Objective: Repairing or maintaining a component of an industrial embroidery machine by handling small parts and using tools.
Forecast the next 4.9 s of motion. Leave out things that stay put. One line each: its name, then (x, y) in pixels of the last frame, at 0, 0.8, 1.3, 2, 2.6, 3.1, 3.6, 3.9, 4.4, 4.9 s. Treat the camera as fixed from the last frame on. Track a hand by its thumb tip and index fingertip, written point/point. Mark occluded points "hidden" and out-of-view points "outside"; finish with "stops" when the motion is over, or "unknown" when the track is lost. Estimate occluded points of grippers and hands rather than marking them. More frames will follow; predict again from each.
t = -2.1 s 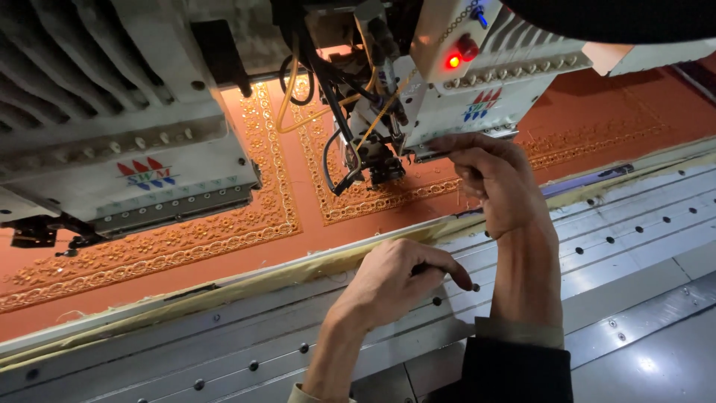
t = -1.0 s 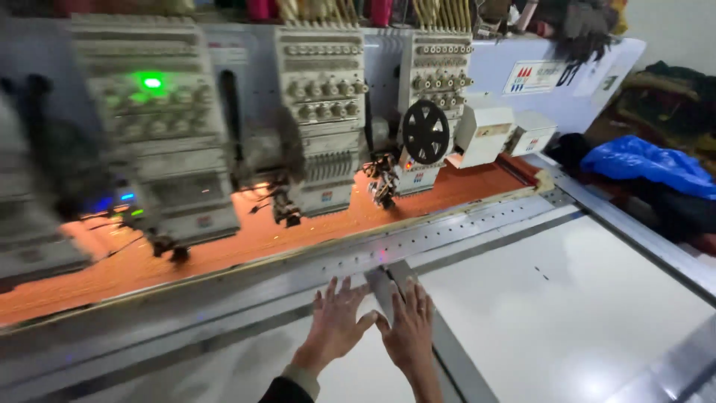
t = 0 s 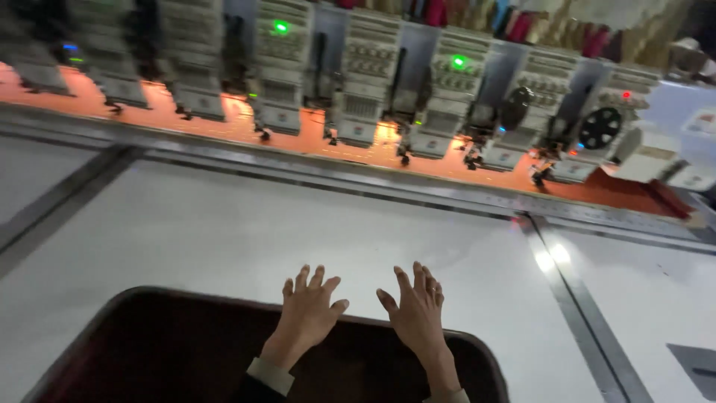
left hand: (345, 300)/(338, 280) outside outside outside outside outside unknown
right hand: (382, 292)/(397, 269) outside outside outside outside outside unknown

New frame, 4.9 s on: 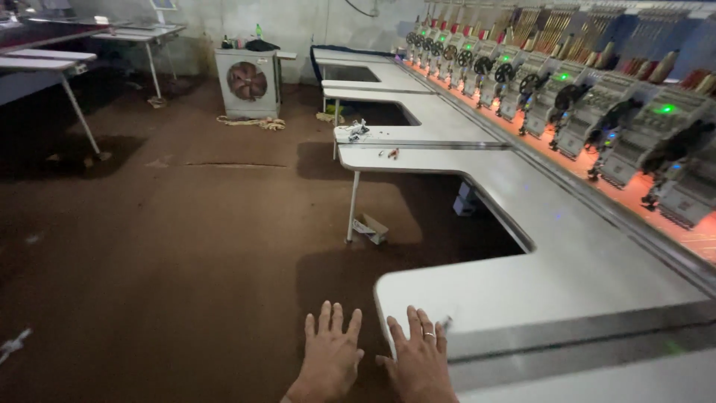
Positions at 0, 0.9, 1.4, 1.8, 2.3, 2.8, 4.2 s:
left hand: (361, 350)/(358, 310) (327, 168)/(326, 163) (332, 137)/(333, 133) (344, 127)/(348, 127) (368, 127)/(370, 129) (379, 147)/(379, 146) (377, 152)/(382, 152)
right hand: (381, 357)/(391, 319) (351, 175)/(359, 166) (358, 158)/(368, 155) (370, 142)/(375, 143) (382, 141)/(384, 141) (384, 145)/(384, 147) (376, 149)/(376, 149)

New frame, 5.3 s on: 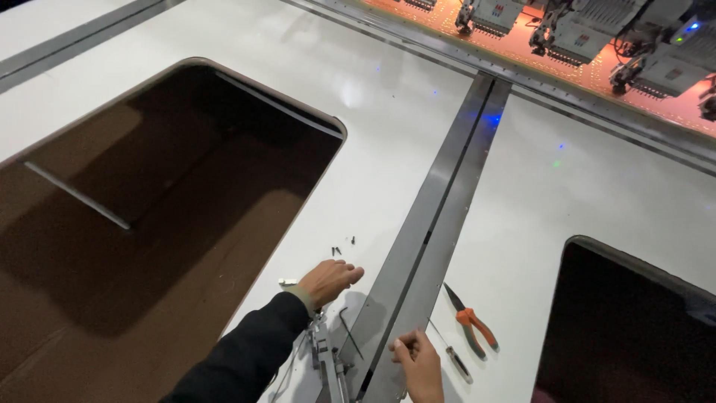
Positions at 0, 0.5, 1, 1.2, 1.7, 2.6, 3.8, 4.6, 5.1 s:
metal machine assembly with motor and cable: (322, 341) (322, 341) (305, 328) (305, 328) (313, 334) (321, 333) stops
left hand: (342, 278)/(351, 282) (321, 299)/(323, 295) (298, 323)/(304, 322) (301, 326)/(304, 323) (308, 337)/(312, 335) (312, 338)/(317, 333) (311, 340)/(316, 334) (314, 341)/(319, 337) (318, 345)/(322, 340)
right hand: (398, 337)/(399, 346) (350, 319)/(355, 323) (324, 320)/(321, 322) (319, 321)/(318, 324) (331, 333)/(330, 334) (329, 331)/(328, 334) (313, 341)/(315, 338) (315, 342)/(315, 338) (319, 344)/(320, 342)

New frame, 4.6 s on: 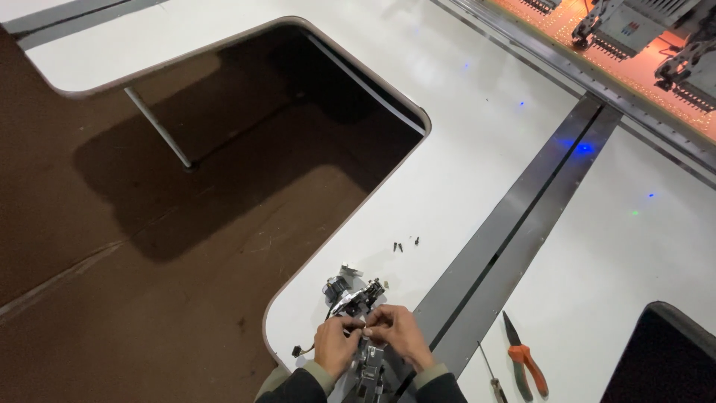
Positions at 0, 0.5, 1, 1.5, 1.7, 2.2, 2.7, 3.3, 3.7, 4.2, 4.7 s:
small dark-handled screwdriver: (493, 378) (493, 378) (493, 378) (495, 377) (491, 376) (406, 333) (394, 332) stops
right hand: (364, 332)/(366, 328) (366, 335)/(369, 334) (403, 328)/(398, 325) (493, 384)/(504, 389) (485, 379)/(492, 380) (402, 339)/(405, 331) (389, 339)/(394, 323) (389, 339)/(392, 323) (387, 339)/(390, 323) (386, 339)/(385, 331) (387, 341)/(387, 335)

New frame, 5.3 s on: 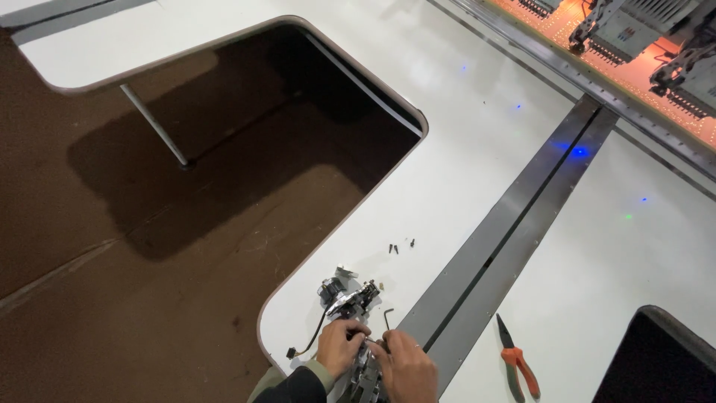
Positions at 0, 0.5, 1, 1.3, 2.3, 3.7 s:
left hand: (363, 333)/(369, 334) (363, 333)/(368, 334) (362, 334)/(366, 327) (363, 333)/(359, 325) (355, 337)/(369, 336) (354, 345)/(370, 338)
right hand: (373, 343)/(386, 347) (370, 343)/(387, 345) (371, 344)/(386, 342) (387, 339)/(384, 341) (378, 348)/(376, 324) (378, 344)/(387, 337)

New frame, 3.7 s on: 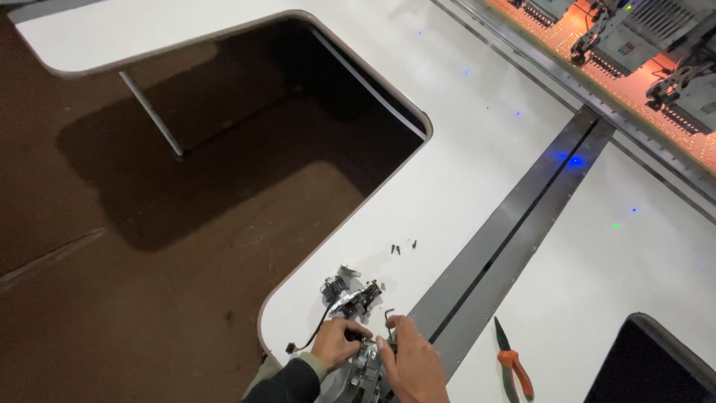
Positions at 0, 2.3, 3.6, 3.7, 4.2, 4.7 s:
right hand: (380, 342)/(389, 335) (381, 327)/(389, 337) (388, 337)/(405, 349) (390, 340)/(401, 343) (390, 346)/(400, 346) (383, 339)/(399, 347)

